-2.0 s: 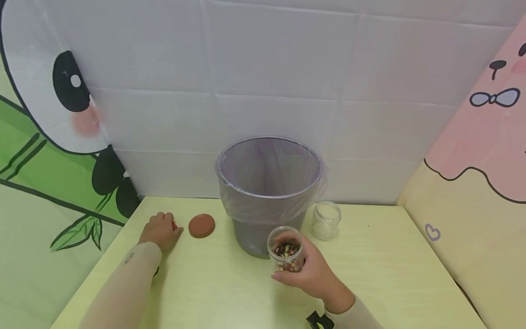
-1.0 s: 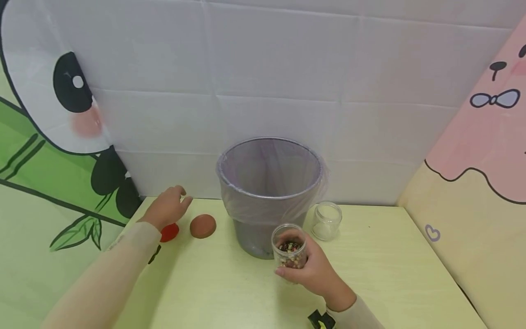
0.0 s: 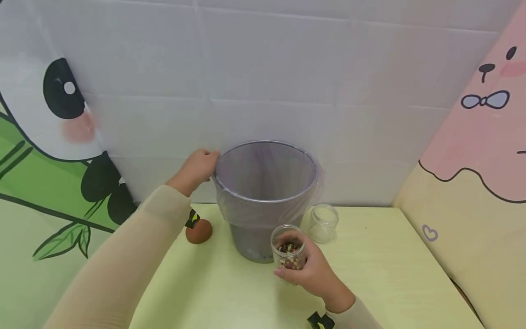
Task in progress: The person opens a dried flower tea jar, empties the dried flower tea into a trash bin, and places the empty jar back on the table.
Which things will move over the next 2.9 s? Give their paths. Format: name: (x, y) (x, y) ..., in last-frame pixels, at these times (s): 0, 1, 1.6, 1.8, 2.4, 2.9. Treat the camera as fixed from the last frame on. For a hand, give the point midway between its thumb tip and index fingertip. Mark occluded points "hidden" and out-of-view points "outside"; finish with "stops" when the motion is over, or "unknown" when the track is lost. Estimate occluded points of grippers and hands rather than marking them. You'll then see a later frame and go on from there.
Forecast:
clear flower tea jar: (288, 249) (291, 247) (306, 243) (313, 239) (325, 225) (329, 211)
right hand: (270, 253) (272, 250) (286, 240) (295, 234) (307, 220) (310, 205)

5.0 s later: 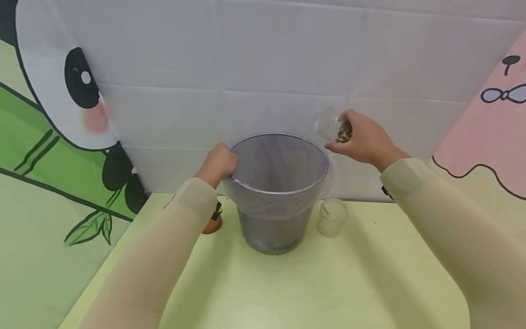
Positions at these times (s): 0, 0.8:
clear flower tea jar: (334, 128) (322, 138)

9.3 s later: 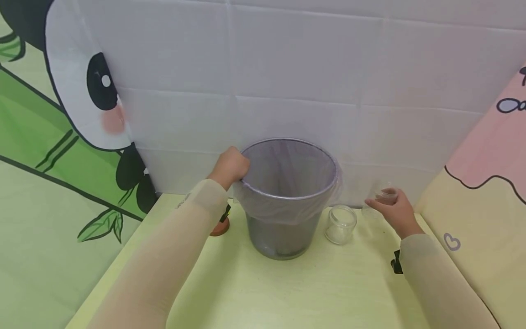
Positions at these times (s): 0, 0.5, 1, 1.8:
clear flower tea jar: (381, 198) (376, 217) (372, 222) (373, 221)
right hand: (367, 195) (363, 211) (359, 216) (366, 221)

